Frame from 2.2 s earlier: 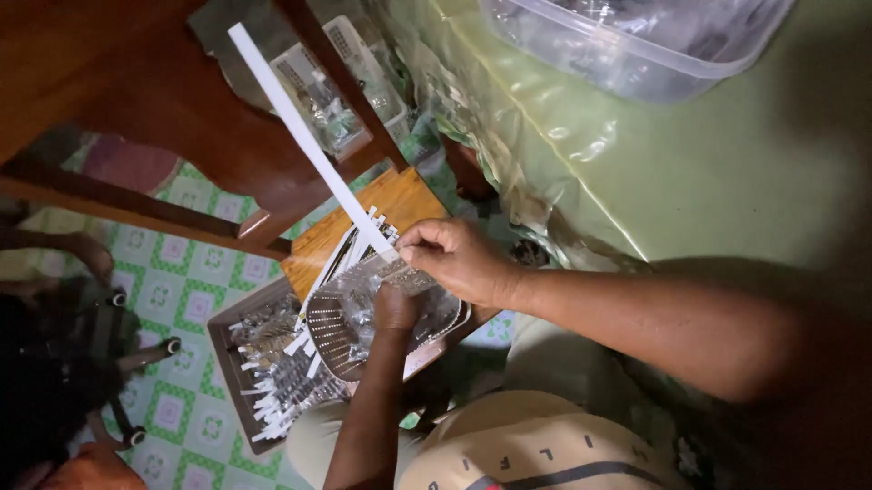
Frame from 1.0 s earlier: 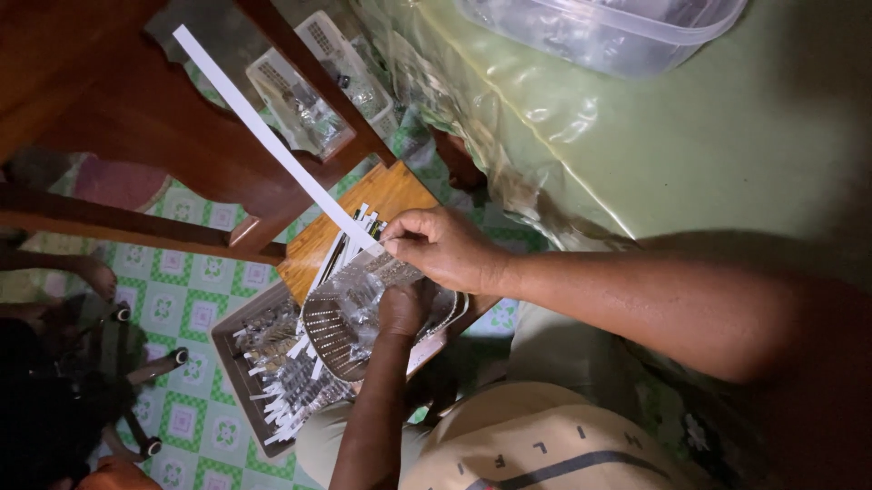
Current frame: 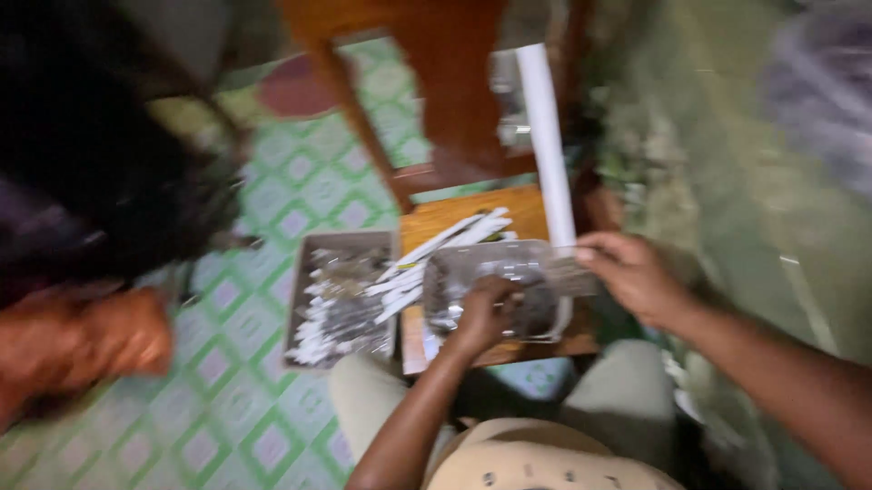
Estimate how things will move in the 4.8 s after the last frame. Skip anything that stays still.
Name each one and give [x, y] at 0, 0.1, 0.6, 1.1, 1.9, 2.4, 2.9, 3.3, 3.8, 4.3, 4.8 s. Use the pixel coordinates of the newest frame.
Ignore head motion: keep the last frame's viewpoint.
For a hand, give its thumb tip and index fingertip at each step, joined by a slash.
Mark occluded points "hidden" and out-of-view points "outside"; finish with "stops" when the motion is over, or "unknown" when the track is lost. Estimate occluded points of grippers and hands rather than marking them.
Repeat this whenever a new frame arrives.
long white card strip with sachets attached: [552, 177] [520, 184] [517, 184] [505, 194] [487, 206] [490, 206] [494, 207] [492, 203] [495, 205] [502, 207] [507, 202]
small clear spice sachet: hidden [499, 301] [511, 291] [525, 280] [535, 282] [538, 286] [541, 289] stops
left hand: [513, 298]/[523, 288] [505, 301]/[510, 297] [517, 292]/[515, 292] [527, 273]/[521, 270] [532, 270]/[522, 271] [539, 269]/[525, 277] [538, 273]/[524, 283] [539, 268]/[521, 283] [545, 270]/[526, 284] [409, 265]/[411, 270] [415, 348]/[406, 349]
right hand: [580, 253]/[575, 238] [554, 258]/[549, 244] [557, 251]/[553, 237] [546, 266]/[541, 253] [549, 271]/[537, 261] [542, 277]/[539, 263] [541, 275]/[540, 268] [543, 280]/[541, 267] [549, 280]/[546, 273] [551, 274]/[546, 264] [552, 273]/[548, 264]

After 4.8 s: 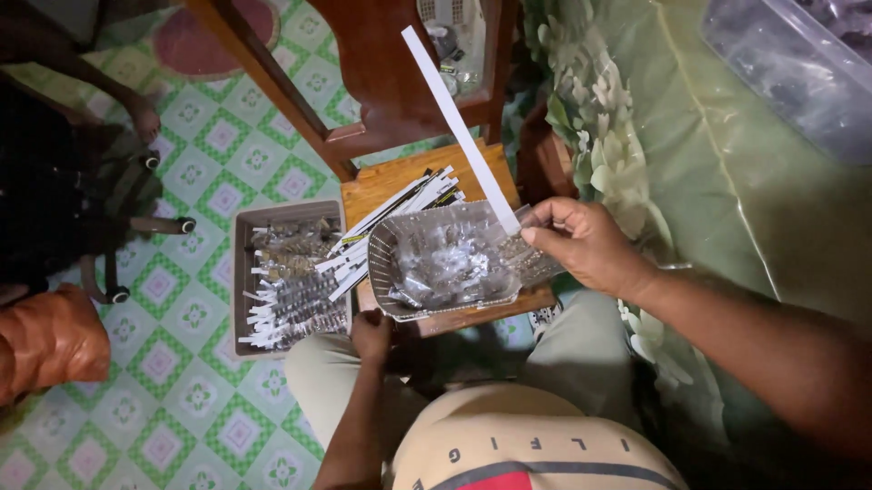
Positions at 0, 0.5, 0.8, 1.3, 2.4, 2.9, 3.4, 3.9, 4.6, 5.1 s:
long white card strip with sachets attached: [474, 154] [471, 154] [470, 154] [460, 160] [420, 208] [412, 220] [422, 202] [436, 209] [424, 189] [443, 172]
small stapler: hidden hidden [329, 291] [409, 251] [467, 257] [473, 254] [471, 254] [481, 260] [475, 247] [462, 239]
left hand: [387, 311]/[378, 313] [390, 308]/[378, 310] [342, 294]/[343, 298] [422, 266]/[411, 238] [499, 270]/[480, 239] [494, 263]/[481, 240] [495, 265]/[472, 247] [516, 272]/[489, 257] [498, 261]/[472, 246] [483, 256]/[467, 234]
right hand: [525, 231]/[521, 221] [526, 234]/[521, 220] [527, 232]/[522, 221] [521, 237]/[517, 225] [518, 252]/[517, 244] [520, 251]/[518, 244] [507, 276]/[516, 229] [504, 275]/[517, 248] [510, 259]/[501, 212] [513, 248]/[505, 195]

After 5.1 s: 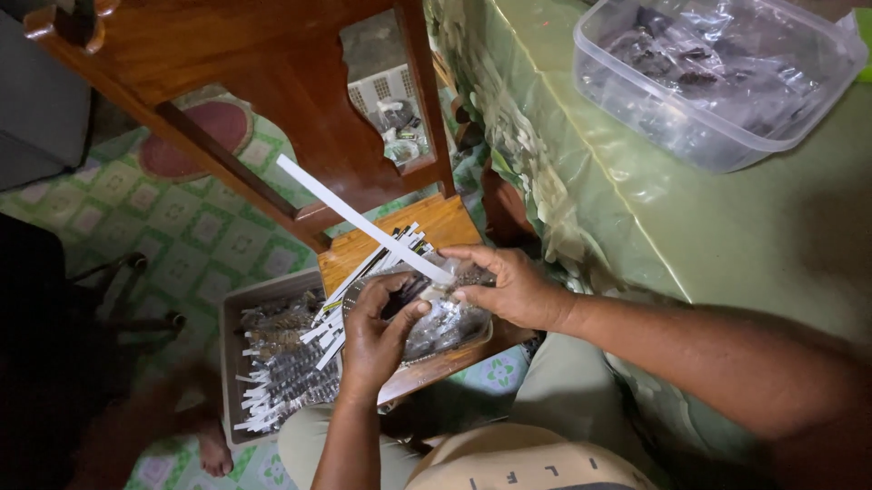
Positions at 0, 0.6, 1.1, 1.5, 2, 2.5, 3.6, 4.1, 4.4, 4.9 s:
long white card strip with sachets attached: [381, 237] [399, 214] [409, 204] [416, 211] [446, 196] [473, 197] [474, 199] [479, 201] [477, 199] [469, 203]
small stapler: [406, 293] [375, 300] [368, 301] [373, 302] [341, 315] hidden hidden hidden [367, 376] [367, 376]
left hand: [427, 305]/[411, 287] [389, 309]/[376, 294] [378, 311]/[367, 301] [385, 313]/[375, 305] [351, 324]/[343, 315] [360, 364]/[352, 362] [358, 358]/[350, 365] [387, 303]/[385, 295] [480, 319]/[466, 290] [480, 311]/[477, 295]
right hand: [456, 293]/[440, 248] [458, 283]/[455, 263] [461, 278]/[459, 255] [464, 257]/[462, 257] [469, 242]/[471, 247] [483, 224]/[472, 229] [484, 220]/[485, 228] [492, 223]/[493, 229] [489, 226]/[490, 231] [477, 228]/[485, 239]

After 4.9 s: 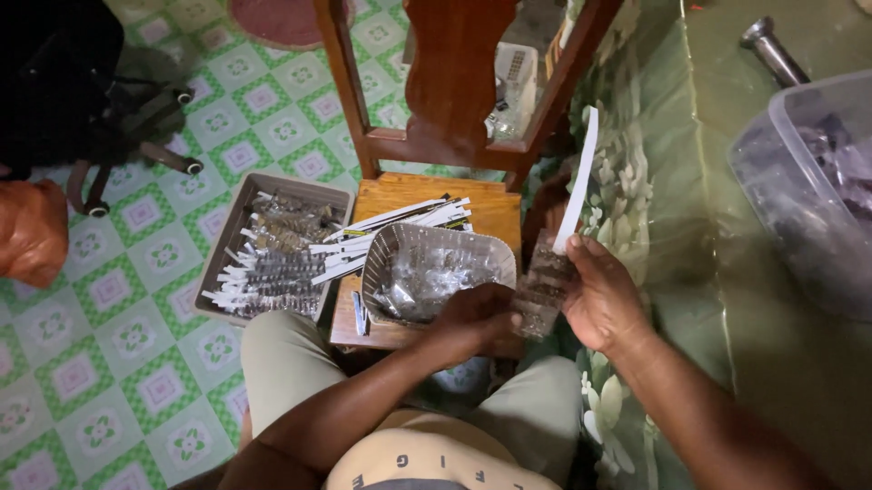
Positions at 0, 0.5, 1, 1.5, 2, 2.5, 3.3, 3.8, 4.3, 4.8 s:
long white card strip with sachets attached: [572, 211] [569, 215] [573, 212] [568, 213] [578, 200] [582, 179] [560, 177] [540, 177] [550, 177] [548, 174]
left hand: [519, 315]/[518, 299] [518, 316]/[518, 302] [509, 301]/[512, 257] [507, 302]/[533, 292] [507, 308]/[527, 289] [502, 305]/[504, 283] [483, 287]/[490, 281] [479, 285]/[479, 277] [466, 270]/[462, 268] [465, 272]/[459, 267]
right hand: [565, 238]/[567, 252] [572, 238]/[570, 249] [572, 238]/[564, 245] [567, 242]/[560, 247] [568, 237]/[558, 245] [562, 245]/[565, 242] [550, 245]/[554, 238] [544, 251]/[540, 244] [546, 249]/[548, 239] [546, 249]/[545, 238]

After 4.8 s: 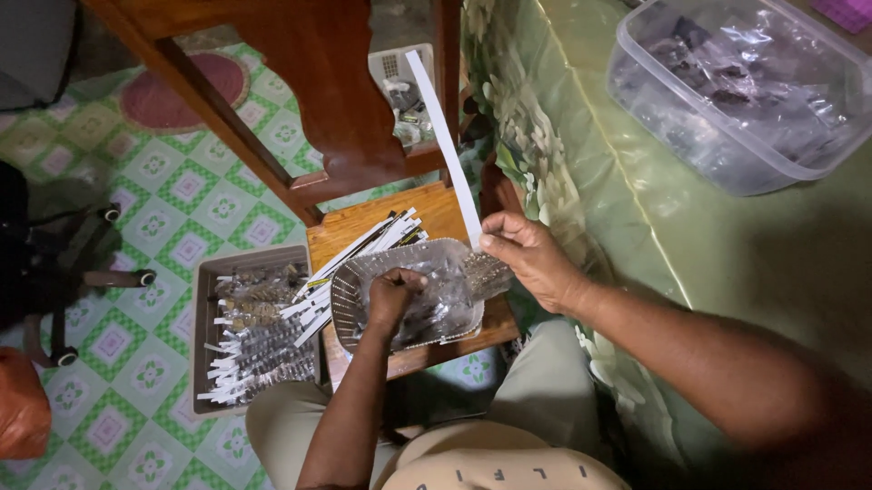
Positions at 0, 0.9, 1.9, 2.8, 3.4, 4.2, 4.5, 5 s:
long white card strip with sachets attached: [455, 170] [476, 180] [432, 209] [432, 219] [409, 223] [412, 221] [412, 225] [400, 224]
small clear spice sachet: [420, 283] [413, 286] [451, 279] [454, 282] [449, 278] [456, 272] stops
left hand: [429, 282]/[422, 280] [414, 269]/[406, 264] [450, 285]/[440, 281] [448, 279]/[447, 270] [442, 304]/[450, 298] [443, 276]/[417, 243] [450, 278]/[412, 233] [449, 273]/[408, 234]
right hand: [480, 238]/[477, 228] [495, 229]/[490, 192] [465, 277]/[461, 271] [466, 279]/[467, 276] [464, 282]/[451, 287] [475, 274]/[446, 244] [475, 275]/[442, 246] [459, 280]/[447, 257]

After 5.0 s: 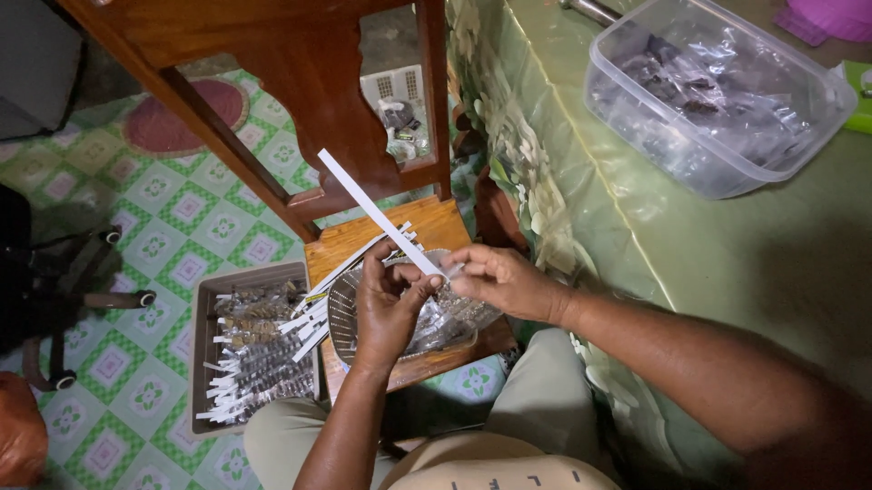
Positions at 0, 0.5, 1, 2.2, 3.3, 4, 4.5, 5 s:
long white card strip with sachets attached: [394, 233] [391, 235] [392, 236] [416, 212] [398, 215] [372, 254] [362, 275] [360, 273]
small stapler: hidden hidden hidden hidden [366, 301] [410, 294] [419, 290] [418, 291]
left hand: [442, 279]/[402, 242] [446, 283]/[404, 242] [445, 282]/[404, 241] [347, 359]/[340, 361] [382, 309]/[374, 286] [438, 309]/[410, 288] [443, 307]/[426, 279] [439, 312]/[421, 295]
right hand: [452, 285]/[440, 264] [452, 285]/[449, 277] [452, 282]/[451, 277] [469, 266]/[470, 269] [464, 267]/[462, 263] [458, 283]/[457, 279] [454, 288]/[451, 284] [449, 288]/[447, 288]

